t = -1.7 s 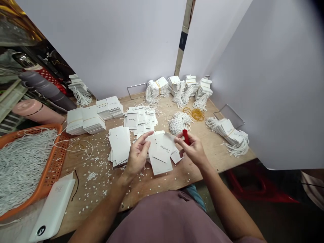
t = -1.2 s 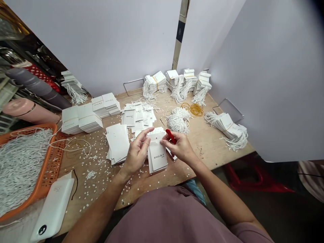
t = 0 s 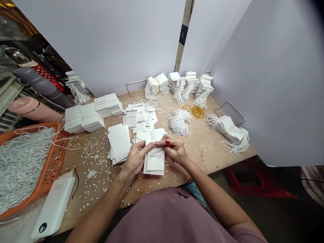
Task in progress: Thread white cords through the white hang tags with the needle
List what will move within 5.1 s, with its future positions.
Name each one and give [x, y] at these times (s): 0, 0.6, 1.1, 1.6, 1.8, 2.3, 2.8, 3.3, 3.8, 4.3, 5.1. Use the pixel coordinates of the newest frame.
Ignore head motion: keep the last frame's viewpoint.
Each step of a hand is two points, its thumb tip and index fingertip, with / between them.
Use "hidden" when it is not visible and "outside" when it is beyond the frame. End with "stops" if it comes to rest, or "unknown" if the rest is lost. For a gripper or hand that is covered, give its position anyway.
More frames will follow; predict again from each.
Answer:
red-handled needle: [169, 144] [185, 141] [198, 142] [201, 139] [195, 130] [183, 129] [182, 130] [182, 130] [183, 140] [183, 132] [176, 132]
white hang tag set: [154, 159] [156, 158] [179, 156] [183, 155] [178, 145] [180, 145] [175, 145] [176, 151] [160, 148] [163, 155] [175, 153]
left hand: [153, 143]/[157, 142] [154, 146]/[153, 144] [164, 143]/[163, 142] [162, 134]/[162, 137] [164, 133]/[163, 134] [161, 136]/[161, 138] [159, 138]/[159, 138] [159, 137]/[158, 136] [155, 138]/[157, 137] [158, 135]/[160, 136] [154, 135]/[155, 137]
right hand: [162, 145]/[157, 143] [178, 141]/[172, 142] [188, 142]/[186, 140] [193, 137]/[190, 137] [187, 130]/[185, 130] [178, 128]/[174, 129] [176, 128]/[173, 130] [176, 130]/[172, 130] [172, 137]/[171, 133] [175, 133]/[173, 131] [171, 131]/[167, 133]

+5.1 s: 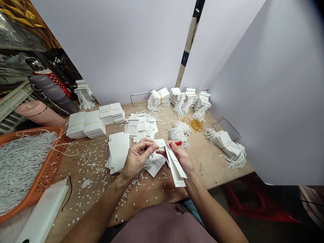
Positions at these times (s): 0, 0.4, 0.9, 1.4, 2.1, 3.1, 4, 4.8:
red-handled needle: [177, 144] [184, 147] [184, 149] [176, 147] [187, 151] [179, 154] [173, 145] [190, 151]
white hang tag set: [175, 165] [163, 163] [158, 163] [158, 161] [158, 163] [155, 159] [143, 155] [143, 155]
white hang tag set: [173, 157] [173, 157] [173, 157] hidden hidden hidden [172, 157] [179, 164]
left hand: [156, 146]/[157, 148] [164, 151]/[163, 153] [161, 149]/[158, 157] [160, 151]/[159, 156] [154, 162]/[163, 154] [154, 166]/[163, 163] [140, 136]/[139, 134] [120, 147]/[118, 138]
right hand: [172, 143]/[168, 144] [173, 146]/[172, 145] [172, 151]/[170, 145] [164, 149]/[164, 149] [170, 160]/[162, 150] [162, 163]/[160, 159] [171, 152]/[171, 148] [182, 154]/[182, 150]

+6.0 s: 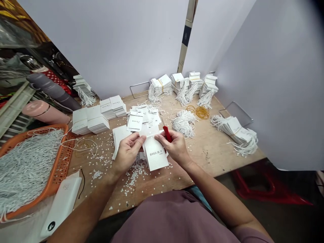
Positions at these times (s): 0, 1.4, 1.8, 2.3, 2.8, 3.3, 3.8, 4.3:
red-handled needle: [167, 134] [166, 134] [172, 136] [167, 143] [180, 145] [183, 154] [188, 149] [194, 146]
white hang tag set: [155, 153] [153, 154] [150, 154] [152, 160] [155, 158] [159, 163] [170, 163] [177, 162]
left hand: [147, 137]/[149, 135] [143, 135]/[149, 138] [148, 140]/[148, 138] [154, 145]/[155, 142] [155, 146]/[153, 144] [158, 150]/[155, 150] [159, 151]/[159, 147] [155, 143]/[156, 147]
right hand: [156, 137]/[159, 141] [154, 140]/[153, 135] [164, 135]/[158, 137] [158, 143]/[166, 151] [171, 146]/[166, 145] [174, 154]/[171, 150] [180, 149]/[177, 147] [186, 145]/[183, 143]

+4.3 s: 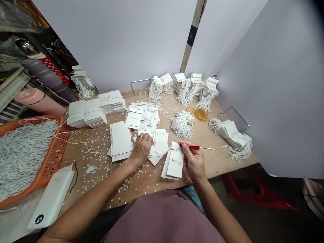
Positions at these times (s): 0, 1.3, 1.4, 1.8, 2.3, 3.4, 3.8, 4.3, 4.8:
red-handled needle: [191, 147] [185, 137] [185, 138] [180, 141] [180, 157] [170, 141] [173, 141] [176, 140] [167, 141]
white hang tag set: [174, 162] [171, 162] [171, 163] [165, 155] [162, 156] [168, 165] [164, 162] [161, 160] [163, 163]
left hand: [152, 142]/[154, 145] [158, 143]/[160, 141] [159, 144]/[159, 143] [158, 143]/[161, 143] [158, 142]/[160, 143] [147, 133]/[148, 136] [150, 136]/[150, 138] [148, 140]/[151, 143] [146, 137]/[148, 138]
right hand: [183, 145]/[181, 144] [178, 136]/[173, 137] [177, 137]/[172, 138] [171, 141]/[167, 139] [165, 149]/[163, 141] [168, 140]/[163, 141] [168, 138]/[166, 139] [170, 139]/[168, 138] [162, 140]/[158, 141]

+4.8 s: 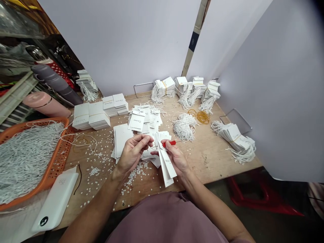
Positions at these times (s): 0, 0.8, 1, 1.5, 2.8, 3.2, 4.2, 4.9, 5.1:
red-handled needle: [171, 143] [189, 144] [191, 147] [192, 157] [172, 153] [173, 154] [183, 139] [169, 126] [168, 133]
white hang tag set: [167, 165] [171, 166] [169, 165] [167, 160] [159, 153] [157, 155] [160, 154] [147, 148] [147, 148]
left hand: [151, 139]/[153, 140] [144, 145]/[146, 146] [160, 155]/[161, 149] [165, 150]/[166, 152] [160, 145]/[156, 143] [161, 144]/[157, 142] [158, 156]/[163, 154] [158, 117]/[159, 114] [160, 128]/[160, 126]
right hand: [166, 142]/[162, 143] [181, 141]/[178, 142] [182, 145]/[177, 143] [180, 153]/[175, 150] [169, 151]/[165, 143] [170, 151]/[165, 146] [171, 143]/[172, 145] [170, 127]/[165, 135] [168, 136]/[164, 133]

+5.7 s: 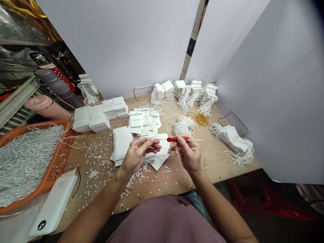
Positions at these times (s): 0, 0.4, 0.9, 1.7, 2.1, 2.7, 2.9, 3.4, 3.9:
red-handled needle: [177, 140] [179, 142] [163, 140] [159, 143] [158, 147] [161, 145] [164, 148] [162, 147] [167, 147]
white printed hang tag: [160, 159] [160, 159] [160, 159] [155, 159] [154, 161] [151, 156] [147, 160] [145, 162] [151, 158]
blank white hang tag: [123, 142] [123, 142] [123, 142] [120, 143] [118, 145] [115, 145] [112, 145] [134, 153] [147, 151]
left hand: [155, 140]/[159, 142] [159, 148]/[161, 152] [145, 149]/[145, 137] [123, 141]/[120, 134] [122, 141]/[118, 133] [123, 156]/[127, 150] [116, 157]/[123, 149] [135, 142]/[134, 135] [144, 148]/[141, 136]
right hand: [179, 139]/[176, 139] [176, 140]/[172, 141] [156, 145]/[155, 139] [157, 145]/[157, 148] [157, 148]/[155, 151] [162, 150]/[155, 144] [155, 151]/[152, 149] [150, 150]/[153, 152] [156, 148]/[159, 152]

